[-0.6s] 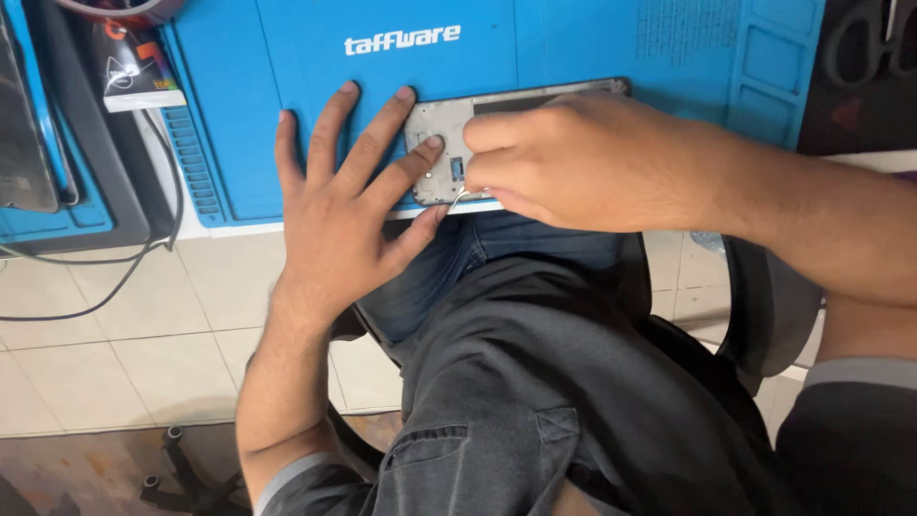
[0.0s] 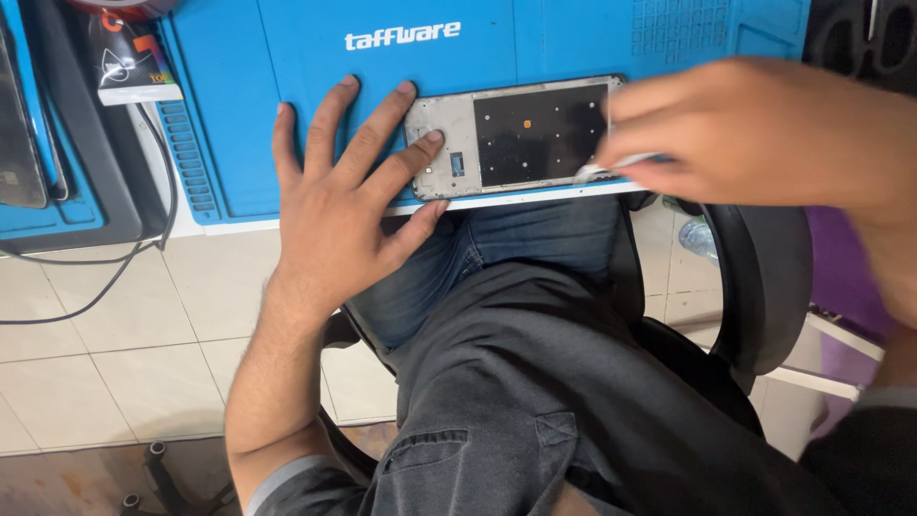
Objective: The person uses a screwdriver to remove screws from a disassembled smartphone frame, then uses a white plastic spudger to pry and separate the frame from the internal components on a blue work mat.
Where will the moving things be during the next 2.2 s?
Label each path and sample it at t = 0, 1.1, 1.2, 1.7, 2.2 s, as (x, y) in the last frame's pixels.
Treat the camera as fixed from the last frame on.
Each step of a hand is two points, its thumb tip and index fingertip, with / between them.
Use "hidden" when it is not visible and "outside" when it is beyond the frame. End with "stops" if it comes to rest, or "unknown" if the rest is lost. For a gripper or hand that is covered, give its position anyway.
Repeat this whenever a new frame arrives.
gray and black smartphone frame: (516, 138) (495, 101) stops
curved metal tweezers: (638, 161) (651, 218) (592, 173) (526, 160) (518, 167)
left hand: (442, 204)/(434, 145) (399, 116)/(432, 54) (405, 144)/(448, 92) (430, 168)/(472, 149) (423, 170)/(467, 153)
right hand: (621, 181)/(602, 164) (596, 208)/(598, 191) (569, 186)/(563, 167) (506, 184)/(488, 168) (507, 186)/(488, 176)

